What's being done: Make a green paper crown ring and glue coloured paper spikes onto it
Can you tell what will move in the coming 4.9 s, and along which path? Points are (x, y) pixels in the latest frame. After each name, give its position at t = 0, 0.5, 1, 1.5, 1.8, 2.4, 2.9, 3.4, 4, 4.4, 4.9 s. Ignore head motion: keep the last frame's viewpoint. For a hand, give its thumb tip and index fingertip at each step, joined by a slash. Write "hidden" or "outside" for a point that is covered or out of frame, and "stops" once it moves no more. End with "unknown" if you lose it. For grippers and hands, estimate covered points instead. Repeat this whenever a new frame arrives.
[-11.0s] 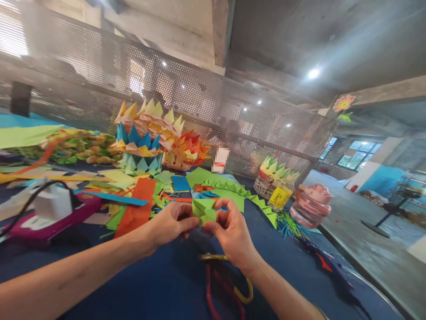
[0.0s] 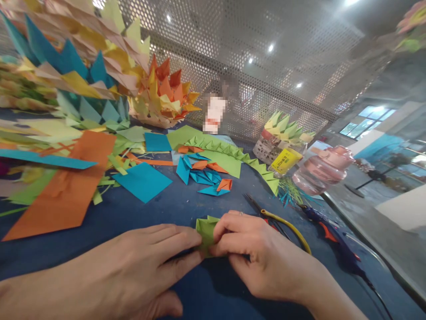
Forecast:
folded green paper unit: (207, 236) (210, 238) (213, 240) (205, 238) (203, 215) (180, 160) (179, 186) (181, 177) (180, 178) (179, 178) (182, 182)
right hand: (233, 249)/(210, 266) (236, 247)/(228, 267) (223, 227)/(221, 225) (217, 224)/(228, 228) (218, 209)/(224, 202) (187, 159)/(196, 166) (176, 188)/(194, 185) (190, 178)/(192, 181) (178, 191)/(197, 185) (174, 191)/(195, 180) (180, 184)/(194, 185)

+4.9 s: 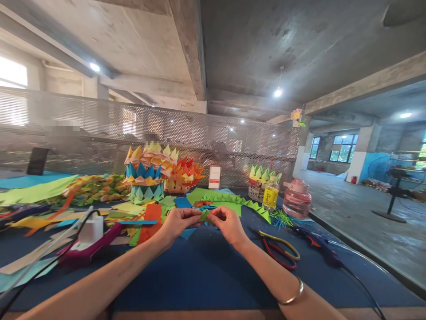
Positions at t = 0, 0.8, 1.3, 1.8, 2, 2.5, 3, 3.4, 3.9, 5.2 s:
left hand: (205, 218)/(203, 214) (205, 218)/(201, 220) (206, 220)/(198, 222) (205, 219)/(198, 215) (205, 219)/(197, 216) (204, 220)/(201, 217) (203, 218)/(201, 217) (205, 218)/(200, 214) (205, 221)/(201, 213) (203, 221)/(193, 229)
right hand: (205, 215)/(211, 218) (207, 214)/(209, 218) (207, 218)/(209, 220) (205, 220)/(207, 217) (206, 221)/(207, 218) (207, 221)/(206, 219) (208, 221)/(204, 222) (208, 222)/(204, 215) (199, 222)/(207, 225) (205, 217)/(208, 222)

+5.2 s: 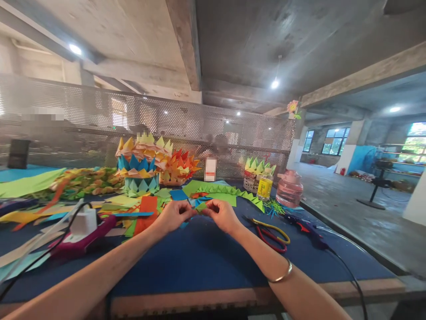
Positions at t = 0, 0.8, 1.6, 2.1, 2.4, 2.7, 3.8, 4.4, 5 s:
folded green paper unit: (200, 208) (219, 236) stops
green paper crown strip: (232, 191) (232, 191) (228, 187) (205, 195) (206, 198) (182, 203) (179, 209) (166, 213) (165, 214)
left hand: (199, 211)/(189, 219) (200, 209)/(199, 216) (202, 187)/(199, 184) (179, 216)/(175, 198) (210, 209)/(208, 197) (229, 218)/(239, 196) (230, 220)/(233, 219) (230, 214)/(229, 220) (229, 214)/(231, 220)
right hand: (200, 207)/(203, 211) (233, 222)/(232, 225) (254, 199)/(256, 196) (237, 202)/(238, 198) (231, 209)/(232, 205) (233, 216)/(229, 208) (245, 223)/(242, 227) (281, 225)/(276, 224) (313, 235)/(317, 239)

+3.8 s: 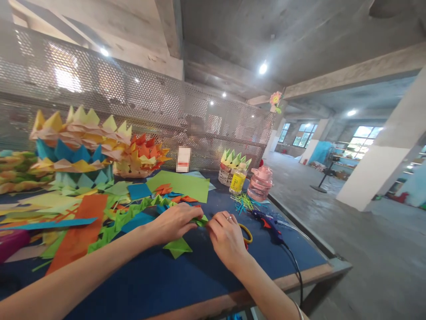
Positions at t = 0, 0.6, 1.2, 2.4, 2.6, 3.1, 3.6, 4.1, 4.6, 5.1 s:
green paper crown strip: (130, 216) (109, 223) (107, 223) (133, 215) (136, 218) (131, 219) (156, 213) (169, 203) (144, 203) (132, 210)
dark blue hot glue gun: (269, 225) (269, 225) (270, 225) (266, 225) (266, 225) (266, 225) (266, 225) (272, 224) (267, 221) (254, 215)
left hand: (195, 223)/(199, 222) (196, 216)/(195, 222) (194, 216)/(196, 222) (24, 252)/(72, 249) (66, 244)/(84, 257) outside/(71, 262) (123, 238)/(138, 230) (186, 225)/(189, 223) (188, 225)/(190, 221) (184, 224)/(183, 225)
right hand: (211, 225)/(207, 230) (246, 227)/(242, 226) (274, 232)/(277, 234) (210, 248)/(209, 234) (222, 250)/(219, 237) (231, 252)/(229, 239) (245, 256)/(241, 243) (277, 232)/(276, 229) (270, 225)/(273, 224) (255, 231)/(255, 234)

